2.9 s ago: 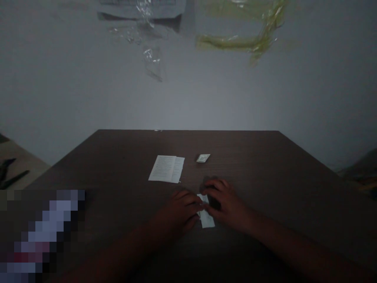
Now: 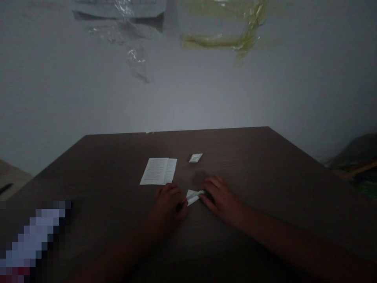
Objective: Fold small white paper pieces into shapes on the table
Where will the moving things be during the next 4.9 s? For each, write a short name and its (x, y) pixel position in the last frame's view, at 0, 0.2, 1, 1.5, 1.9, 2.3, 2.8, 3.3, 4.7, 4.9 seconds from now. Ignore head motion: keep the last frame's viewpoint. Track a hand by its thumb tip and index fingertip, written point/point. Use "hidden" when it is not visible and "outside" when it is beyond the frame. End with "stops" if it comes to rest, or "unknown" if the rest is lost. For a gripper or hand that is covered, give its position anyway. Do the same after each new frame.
left hand: (182, 204)/(185, 208) (182, 204)/(185, 208) (176, 203)/(190, 199) (175, 203)/(190, 198) (172, 204)/(188, 187) (178, 208)/(187, 192) (176, 204)/(186, 195) (178, 207)/(187, 196) (177, 208)/(187, 196) (177, 207)/(190, 201)
right hand: (201, 195)/(197, 194) (198, 212)/(187, 209) (194, 229)/(184, 209) (191, 238)/(183, 209) (189, 243)/(182, 208) (189, 243)/(181, 208) (191, 237)/(183, 208) (190, 237)/(182, 208) (200, 228)/(193, 200) (200, 225)/(195, 195)

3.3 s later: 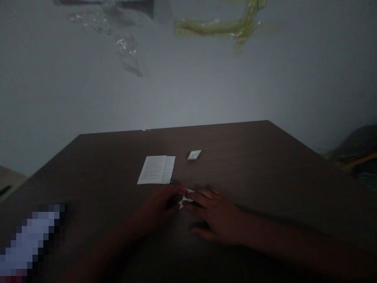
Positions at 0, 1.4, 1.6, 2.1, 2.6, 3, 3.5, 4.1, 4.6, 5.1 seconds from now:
small white folded paper: (186, 198) (190, 196) (191, 196) (192, 195) (192, 194) (193, 198) (192, 202) (170, 211) (179, 208) (179, 208)
left hand: (177, 205)/(186, 194) (176, 206)/(186, 194) (176, 206)/(189, 199) (181, 204)/(190, 197) (183, 200)/(190, 199) (186, 209)/(192, 208) (183, 208)/(187, 210) (153, 225)/(162, 212) (61, 251)/(64, 222) (106, 229)/(107, 206)
right hand: (190, 235)/(182, 206) (200, 225)/(192, 198) (200, 223)/(195, 193) (200, 215)/(197, 188) (198, 199)/(194, 195) (199, 198)/(198, 198) (198, 205)/(198, 207) (180, 219)/(172, 211) (99, 259)/(94, 252) (120, 253)/(116, 247)

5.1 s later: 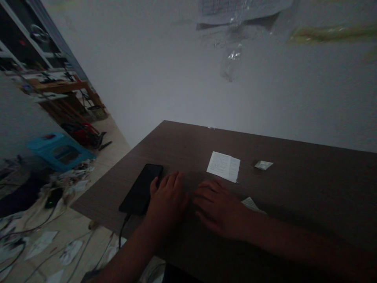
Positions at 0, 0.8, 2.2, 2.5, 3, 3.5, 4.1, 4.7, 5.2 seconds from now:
small white folded paper: (251, 205) hidden (265, 205) (263, 204) (258, 202) (258, 201) (259, 200) (263, 201) (266, 201)
left hand: (182, 191)/(183, 175) (217, 203)/(227, 193) (245, 198)/(251, 204) (256, 209)/(258, 210) (237, 199)/(240, 200) (249, 208)/(255, 213) (236, 196)/(241, 200) (251, 211)/(253, 217) (246, 205)/(249, 211)
right hand: (196, 213)/(193, 207) (237, 208)/(234, 208) (258, 206)/(256, 204) (270, 209)/(265, 215) (269, 208)/(262, 209) (267, 212)/(262, 216) (271, 209)/(264, 209) (269, 212)/(265, 215) (280, 201)/(277, 202)

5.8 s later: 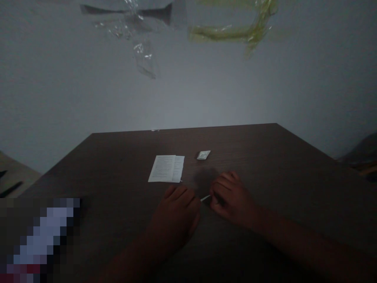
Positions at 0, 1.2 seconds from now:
right hand: (215, 194)/(213, 198) (210, 204)/(208, 207)

